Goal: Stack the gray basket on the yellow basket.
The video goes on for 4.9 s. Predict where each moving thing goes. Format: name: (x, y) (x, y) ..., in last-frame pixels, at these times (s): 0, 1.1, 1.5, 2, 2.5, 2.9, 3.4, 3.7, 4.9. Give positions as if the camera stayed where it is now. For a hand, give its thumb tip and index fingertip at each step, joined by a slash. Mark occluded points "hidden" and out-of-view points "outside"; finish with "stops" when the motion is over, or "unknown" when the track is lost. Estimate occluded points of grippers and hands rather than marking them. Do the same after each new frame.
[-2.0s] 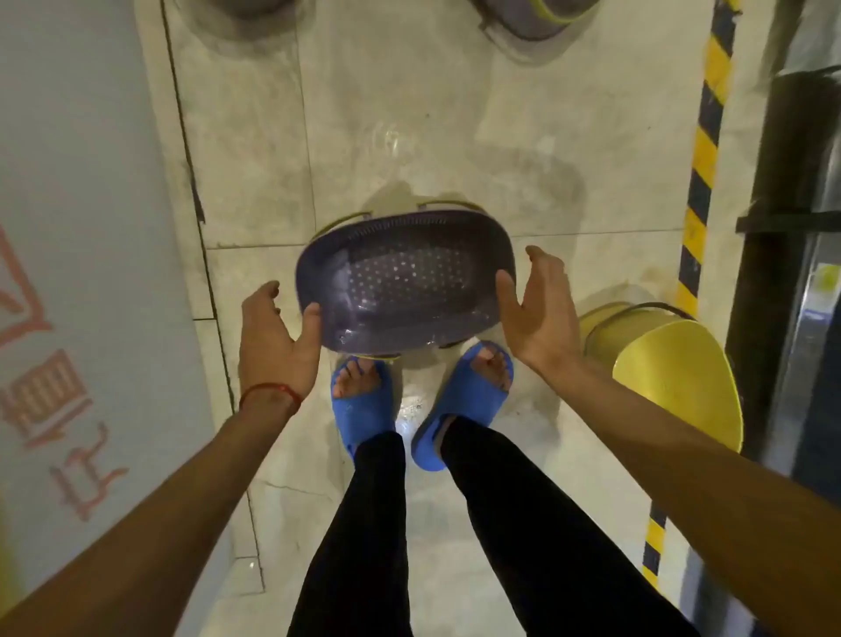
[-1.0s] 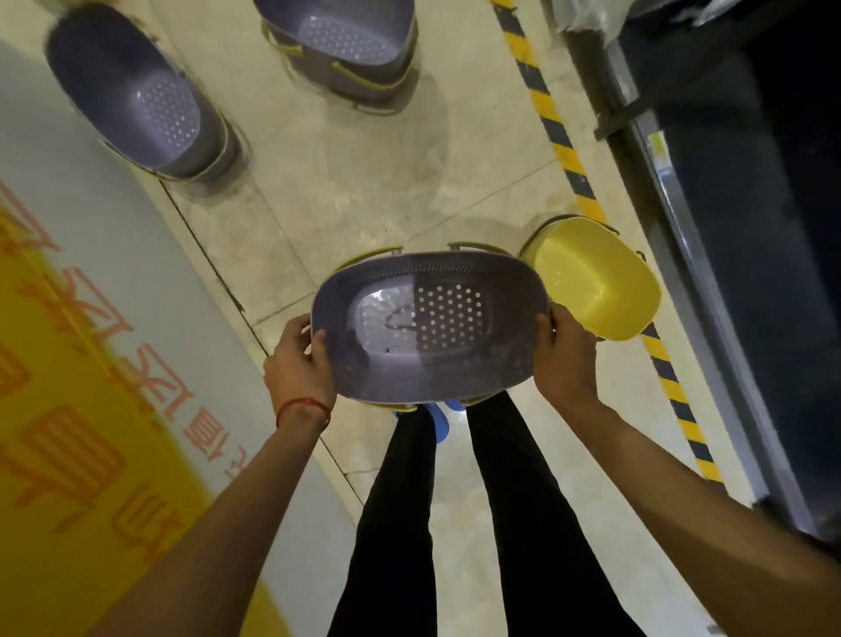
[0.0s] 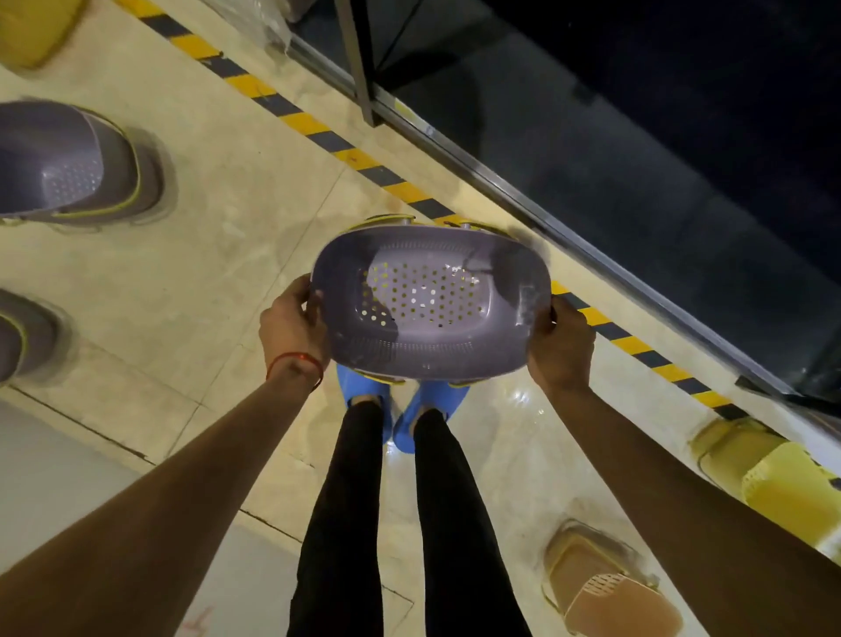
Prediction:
gray perforated basket: (431, 301) (421, 274) stops
left hand: (309, 294)/(318, 282) (342, 264)/(339, 256) (356, 275)/(348, 252) outside unknown
right hand: (544, 309)/(536, 323) (500, 281)/(498, 289) (497, 295)/(515, 287) (493, 313)/(512, 258) unknown

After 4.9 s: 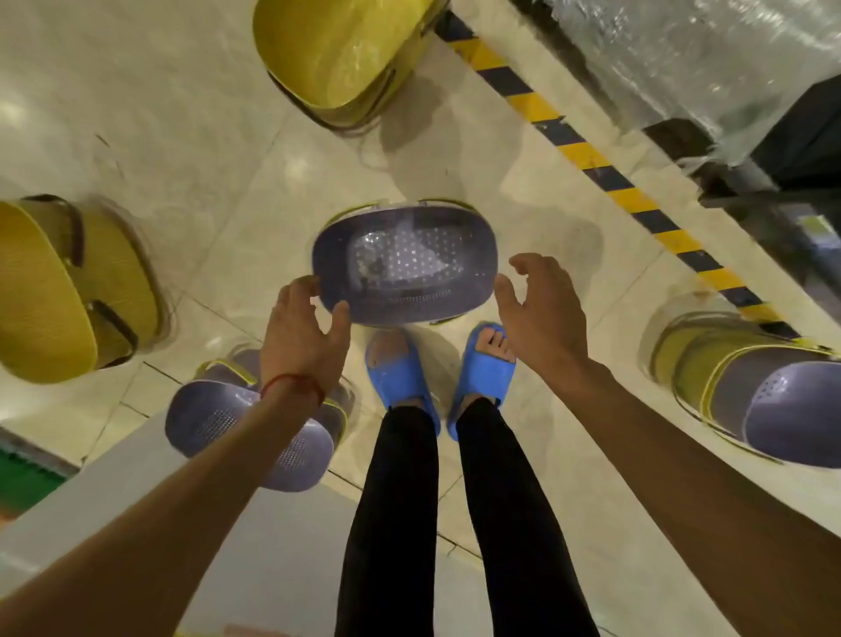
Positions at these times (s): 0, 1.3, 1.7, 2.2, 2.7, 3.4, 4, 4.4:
gray perforated basket: (405, 264) (478, 396) outside outside outside outside outside outside
left hand: (344, 303)/(319, 281) (275, 370)/(301, 383) outside outside unknown
right hand: (500, 276)/(511, 263) (767, 415)/(677, 395) outside outside outside outside outside outside

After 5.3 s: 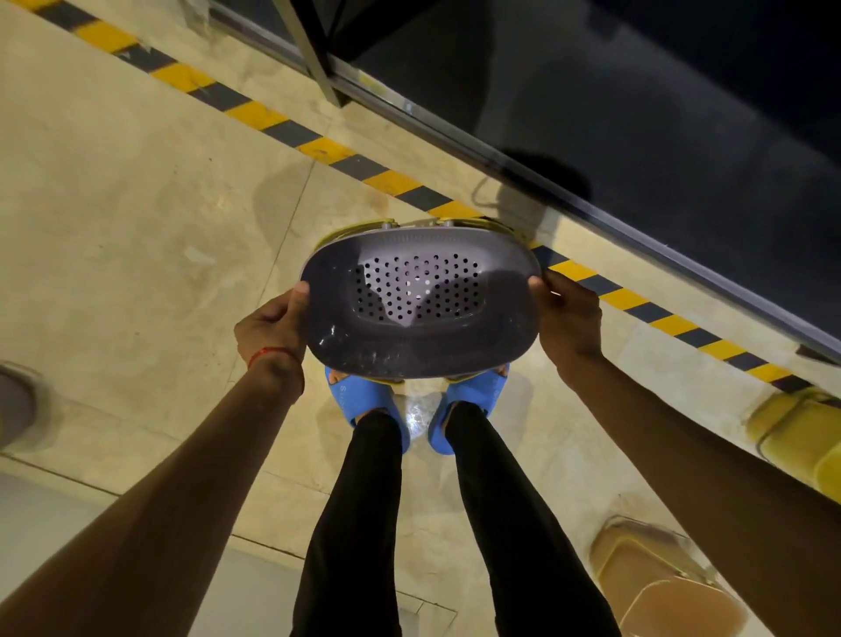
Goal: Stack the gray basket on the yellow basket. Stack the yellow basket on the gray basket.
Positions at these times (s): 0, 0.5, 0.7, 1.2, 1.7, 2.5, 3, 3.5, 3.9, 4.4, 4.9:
gray perforated basket: (420, 301) (400, 311) stops
left hand: (309, 286)/(307, 295) (252, 358)/(236, 317) (65, 496)/(58, 415) unknown
right hand: (538, 279)/(526, 289) (520, 331)/(544, 302) (445, 466)/(496, 395) unknown

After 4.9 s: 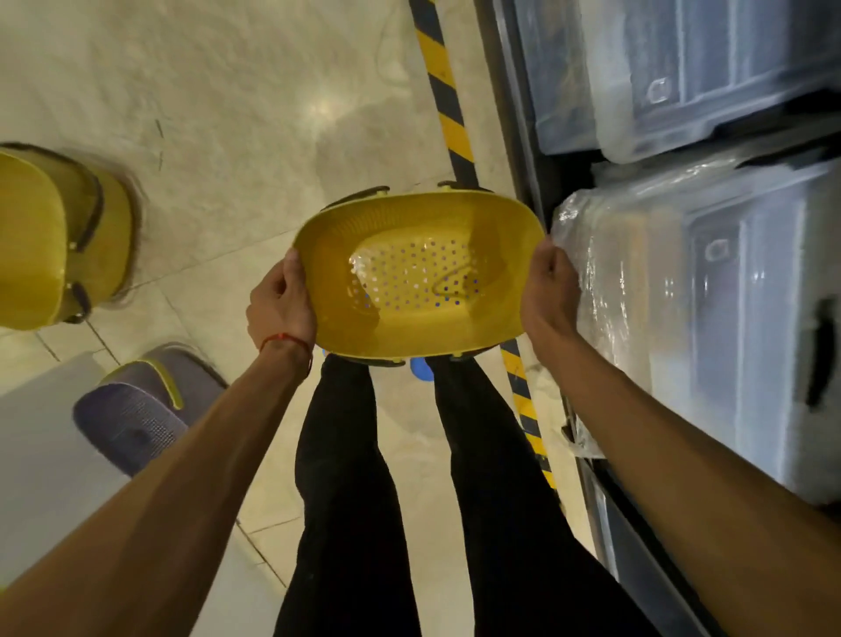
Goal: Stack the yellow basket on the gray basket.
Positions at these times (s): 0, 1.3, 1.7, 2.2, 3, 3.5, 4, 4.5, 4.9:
yellow perforated basket: (419, 274) outside outside outside outside outside outside outside outside
left hand: (286, 249)/(294, 255) outside outside outside outside outside outside outside outside
right hand: (548, 245)/(525, 255) outside outside outside outside outside outside outside outside

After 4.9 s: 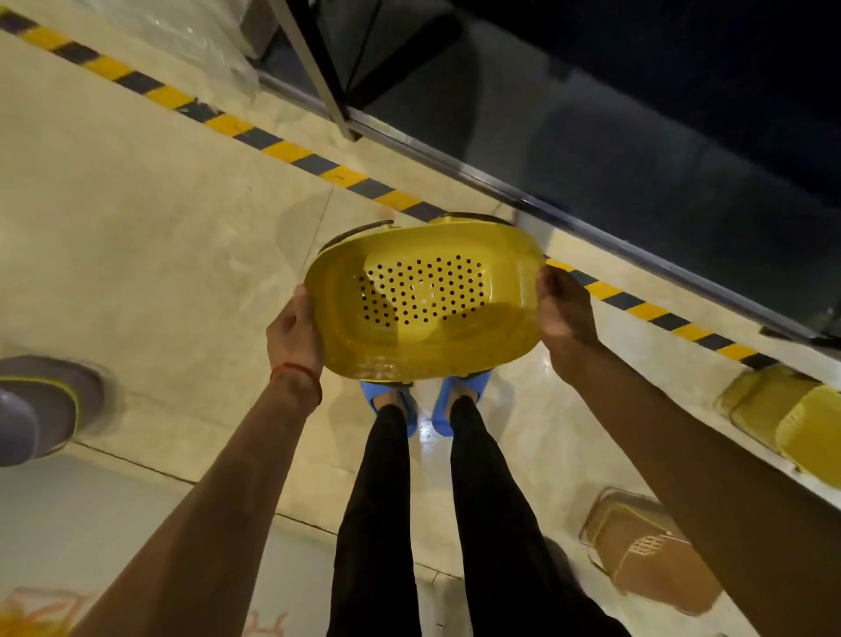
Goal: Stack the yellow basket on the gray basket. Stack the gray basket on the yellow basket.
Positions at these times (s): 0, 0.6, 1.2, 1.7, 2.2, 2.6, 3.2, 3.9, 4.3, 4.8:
gray perforated basket: (42, 408) (42, 408) (42, 408) (42, 408) (42, 408) (42, 408) (42, 408) (42, 408) (42, 408) (22, 405)
left hand: (300, 286)/(328, 300) (322, 280)/(324, 288) (245, 335)/(239, 306) outside outside outside outside outside outside/(46, 450) (19, 457)/(43, 443)
right hand: (544, 267)/(528, 280) (521, 267)/(510, 276) (396, 288)/(412, 272) outside outside unknown

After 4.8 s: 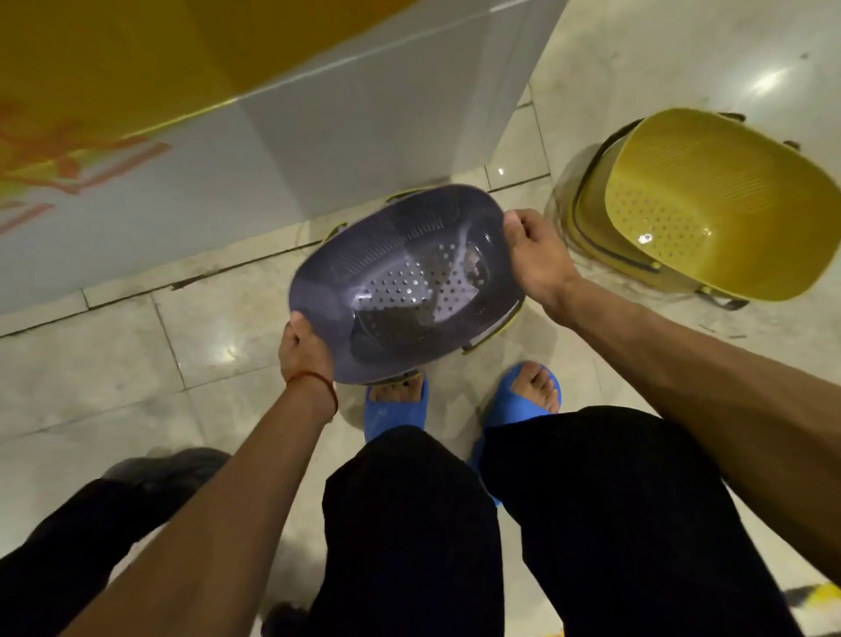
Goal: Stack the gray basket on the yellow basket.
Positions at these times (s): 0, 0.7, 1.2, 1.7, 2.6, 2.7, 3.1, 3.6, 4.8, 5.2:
gray perforated basket: (405, 284) (207, 463) hidden hidden outside outside outside outside outside outside
left hand: (294, 314)/(309, 315) outside unknown
right hand: (510, 211)/(497, 224) (631, 94)/(508, 310) unknown

